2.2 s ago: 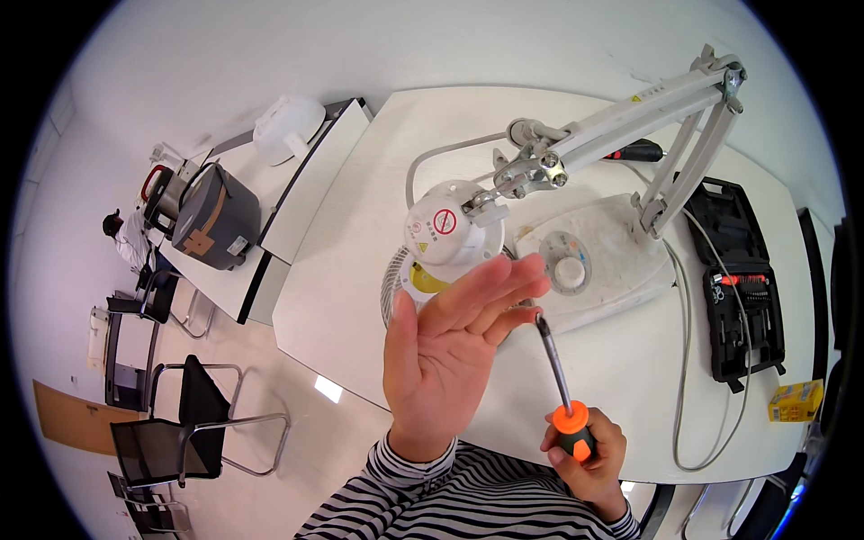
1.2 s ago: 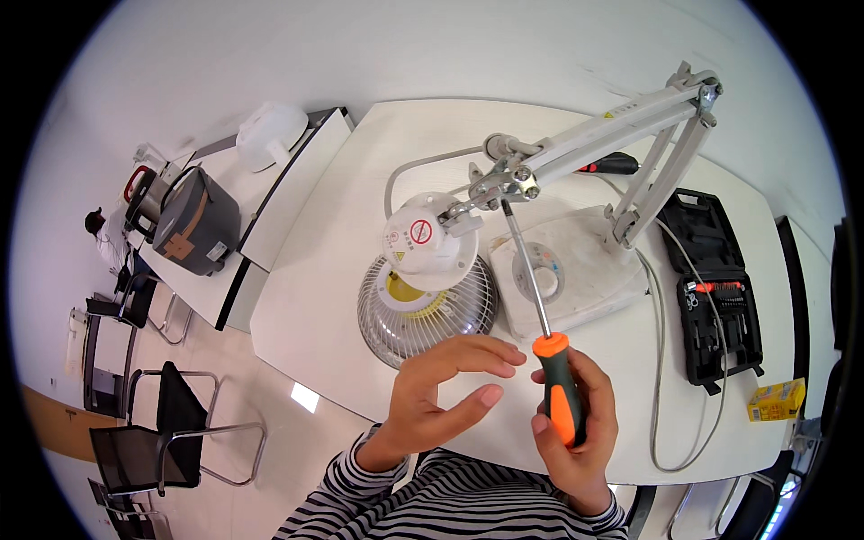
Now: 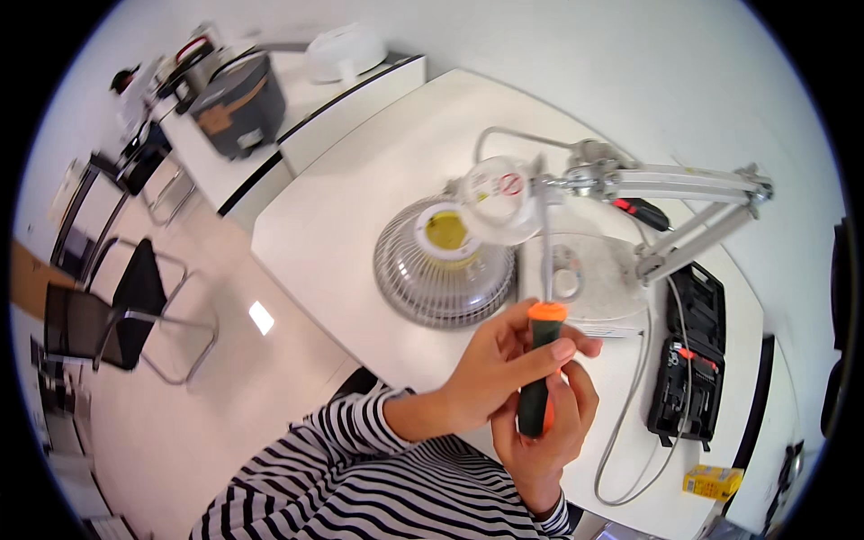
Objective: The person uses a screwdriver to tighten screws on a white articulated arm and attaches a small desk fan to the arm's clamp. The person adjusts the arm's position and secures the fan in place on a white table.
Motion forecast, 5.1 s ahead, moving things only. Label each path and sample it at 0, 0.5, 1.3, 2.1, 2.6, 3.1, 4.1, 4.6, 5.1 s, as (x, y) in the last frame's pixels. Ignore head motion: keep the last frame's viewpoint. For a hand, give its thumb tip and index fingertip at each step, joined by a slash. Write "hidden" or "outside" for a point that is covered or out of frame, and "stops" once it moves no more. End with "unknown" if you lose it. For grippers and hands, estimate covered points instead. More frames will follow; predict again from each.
orange and dark green screwdriver: (547, 317) (562, 332) (576, 327) (567, 312) (568, 308) (559, 306) (610, 363) (661, 353) (674, 355)
white articulated arm with base: (628, 184) (628, 184) (628, 184) (628, 184) (628, 184) (628, 184) (637, 223) (652, 228) (663, 220)
left hand: (566, 345)/(571, 322) (556, 345)/(576, 361) (556, 351)/(593, 346) (557, 329)/(598, 344) (567, 323)/(591, 323) (509, 154)/(511, 152) (545, 226)/(543, 199) (551, 234)/(546, 206) (573, 259)/(565, 219)
right hand: (517, 384)/(551, 370) (524, 399)/(557, 377) (577, 403)/(594, 358) (523, 392)/(581, 370) (516, 394)/(580, 359) (522, 373)/(574, 349) (597, 413)/(622, 366) (653, 393)/(692, 337) (674, 376)/(672, 362)

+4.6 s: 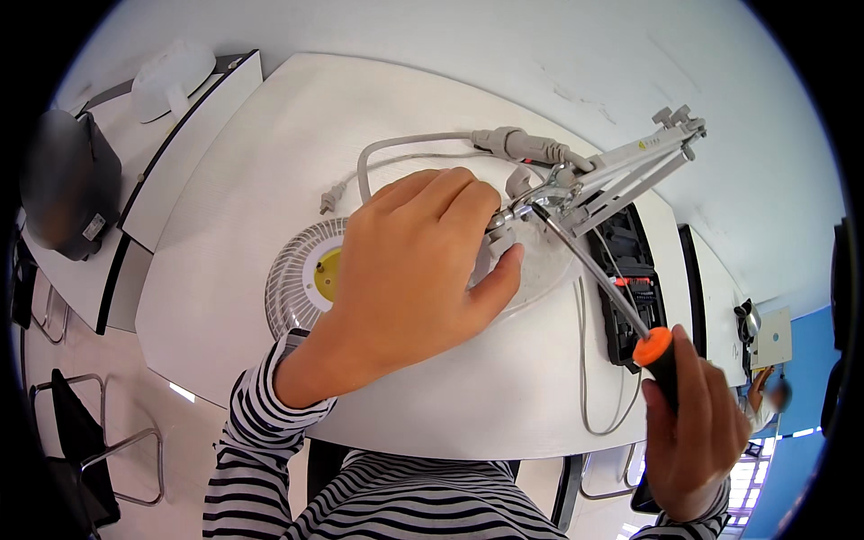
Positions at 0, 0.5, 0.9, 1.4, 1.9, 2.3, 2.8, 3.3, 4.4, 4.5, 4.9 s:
orange and dark green screwdriver: (652, 346) (654, 330) (643, 327) (653, 330) (638, 331) (653, 325) (619, 343) (634, 328) (627, 330) (615, 347) (608, 334)
white articulated arm with base: (581, 186) (588, 178) (588, 176) (588, 178) (592, 178) (590, 177) (583, 166) (582, 168) (576, 163) (581, 167) (578, 160)
left hand: (495, 247)/(485, 216) (527, 266)/(509, 224) (522, 252)/(531, 169) (524, 252)/(548, 163) (526, 258)/(550, 145) (534, 261)/(539, 183) (531, 258)/(518, 206) (528, 258)/(520, 214) (534, 256)/(522, 236) (543, 259)/(527, 240) (521, 258)/(513, 232)
right hand: (652, 382)/(684, 329) (663, 355)/(651, 334) (641, 343)/(668, 308) (647, 364)/(654, 320) (648, 363)/(609, 342) (642, 343)/(667, 299) (616, 389)/(579, 391) (640, 336)/(652, 305) (630, 342)/(606, 379) (632, 345)/(591, 404) (599, 385)/(608, 322)

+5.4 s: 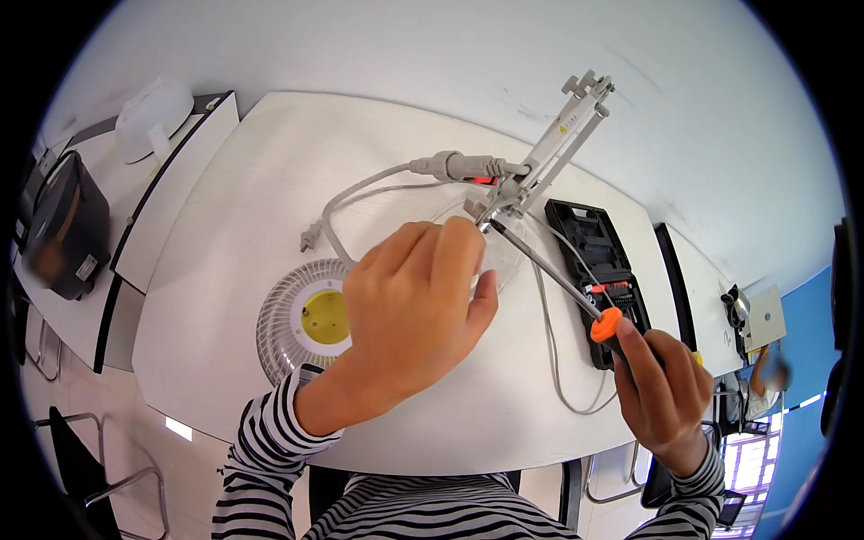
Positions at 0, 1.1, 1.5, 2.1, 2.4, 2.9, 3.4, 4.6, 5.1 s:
orange and dark green screwdriver: (606, 324) (594, 310) (612, 298) (619, 286) (612, 304) (648, 317) (662, 319) (658, 327) (636, 325)
white articulated arm with base: (524, 182) (526, 178) (528, 174) (525, 175) (523, 174) (515, 173) (486, 161) (523, 161) (523, 166)
left hand: (482, 271)/(467, 259) (484, 267)/(473, 262) (481, 280)/(464, 247) (452, 293)/(447, 234) (439, 298)/(440, 238) (458, 309)/(456, 261) (457, 252)/(454, 247) (459, 305)/(460, 239) (444, 302)/(442, 237)
right hand: (630, 347)/(623, 320) (621, 342)/(604, 302) (647, 319)/(642, 287) (637, 325)/(645, 306) (643, 326)/(641, 307) (643, 351)/(672, 314) (643, 343)/(662, 315) (635, 345)/(677, 314) (626, 349)/(648, 320)

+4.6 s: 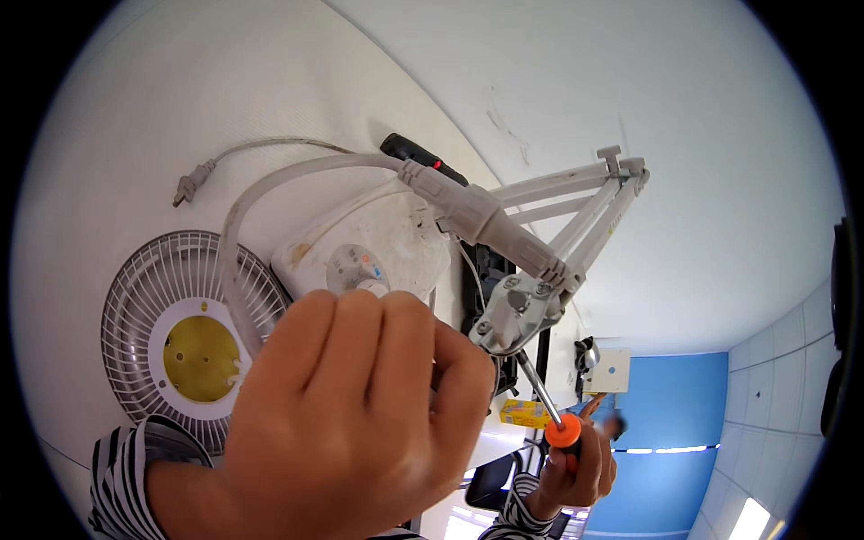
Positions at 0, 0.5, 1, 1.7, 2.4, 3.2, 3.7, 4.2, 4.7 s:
orange and dark green screwdriver: (563, 431) (544, 424) (535, 414) (542, 407) (494, 406) (567, 416) (566, 397) (552, 389) (459, 411)
white articulated arm with base: (560, 277) (555, 275) (543, 267) (536, 260) (533, 266) (542, 272) (546, 271) (551, 276) (541, 271)
left hand: (399, 412)/(433, 340) (374, 394)/(409, 330) (371, 385)/(411, 326) (369, 374)/(404, 321) (371, 384)/(406, 325) (369, 382)/(404, 326) (366, 382)/(402, 332) (374, 383)/(402, 327) (389, 381)/(414, 323)
right hand: (540, 444)/(581, 421) (530, 444)/(556, 421) (566, 422)/(518, 430) (540, 438)/(557, 416) (483, 450)/(483, 417) (545, 441)/(592, 405) (571, 417)/(574, 392) (583, 405)/(534, 392) (473, 388)/(434, 435)

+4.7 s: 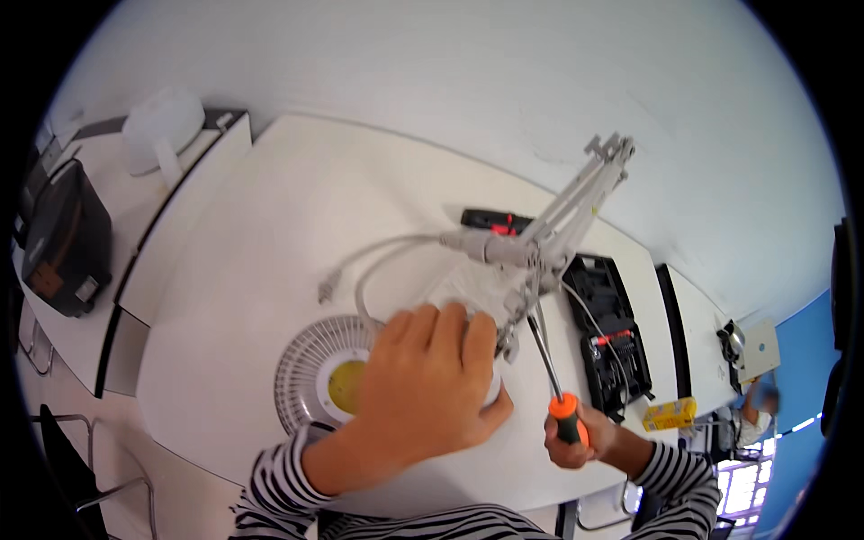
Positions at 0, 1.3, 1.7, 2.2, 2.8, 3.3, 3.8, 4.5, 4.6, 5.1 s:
orange and dark green screwdriver: (563, 406) (512, 305) (502, 297) (472, 243) (447, 250) (494, 255) (664, 382) (705, 276) (684, 266) (705, 289)
white articulated arm with base: (547, 263) (462, 218) (439, 207) (434, 211) (448, 220) (473, 263) (604, 304) (578, 285) (574, 282) (584, 291)
round wire-cage fan head: (335, 379) (335, 379) (335, 379) (407, 425) (505, 400) (538, 412) (547, 408) stops
left hand: (476, 373)/(474, 324) (335, 392)/(327, 344) (391, 292)/(386, 274) (433, 370)/(426, 356) (499, 435)/(464, 382) (510, 477)/(501, 425) (564, 335)/(615, 276) (601, 321)/(609, 287) (599, 323)/(610, 287) (594, 345)/(636, 290)
right hand: (573, 385)/(542, 430) (480, 334)/(500, 331) (473, 322)/(490, 324) (464, 266)/(464, 266) (468, 273)/(456, 279) (504, 273)/(489, 276) (632, 427)/(639, 395) (686, 289)/(683, 297) (667, 284)/(666, 290) (697, 307)/(691, 309)

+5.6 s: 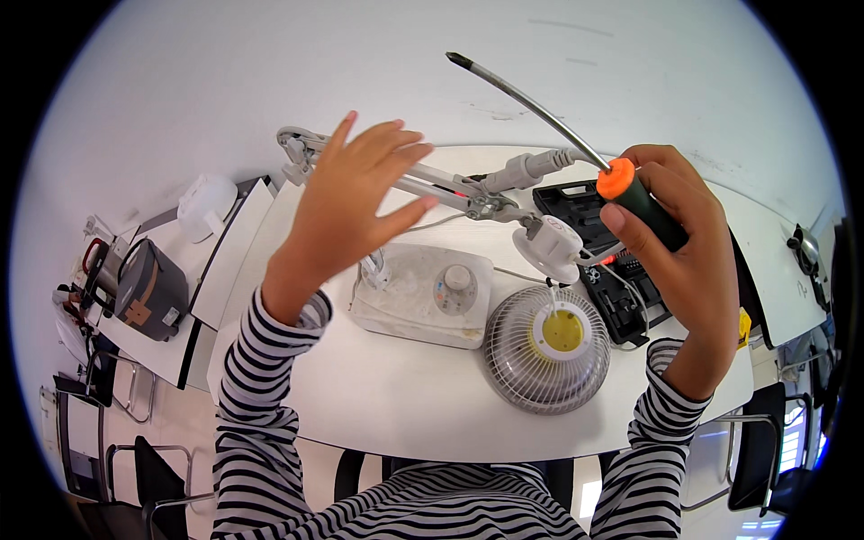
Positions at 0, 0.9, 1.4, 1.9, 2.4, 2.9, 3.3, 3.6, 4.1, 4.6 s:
orange and dark green screwdriver: (616, 180) (683, 274) (552, 365) (542, 341) (536, 316) (539, 324) (540, 322) (547, 322) (544, 317) (528, 360)
white articulated arm with base: (439, 189) (479, 212) (444, 195) (430, 189) (416, 200) (389, 196) (380, 197) (382, 195) stops
left hand: (420, 196)/(427, 145) (533, 170)/(535, 158) (463, 163)/(482, 125) (404, 182)/(359, 177) (387, 196)/(370, 176) (450, 197)/(436, 186) (456, 196)/(439, 187) (457, 198)/(440, 190) (455, 195)/(439, 186) (414, 192)/(421, 181)
right hand: (611, 214)/(626, 194) (664, 292)/(659, 272) (551, 387)/(545, 373) (540, 382)/(559, 338) (543, 357)/(555, 313) (545, 364)/(557, 318) (541, 362)/(555, 318) (553, 363)/(555, 322) (553, 362)/(565, 310) (540, 400)/(556, 345)

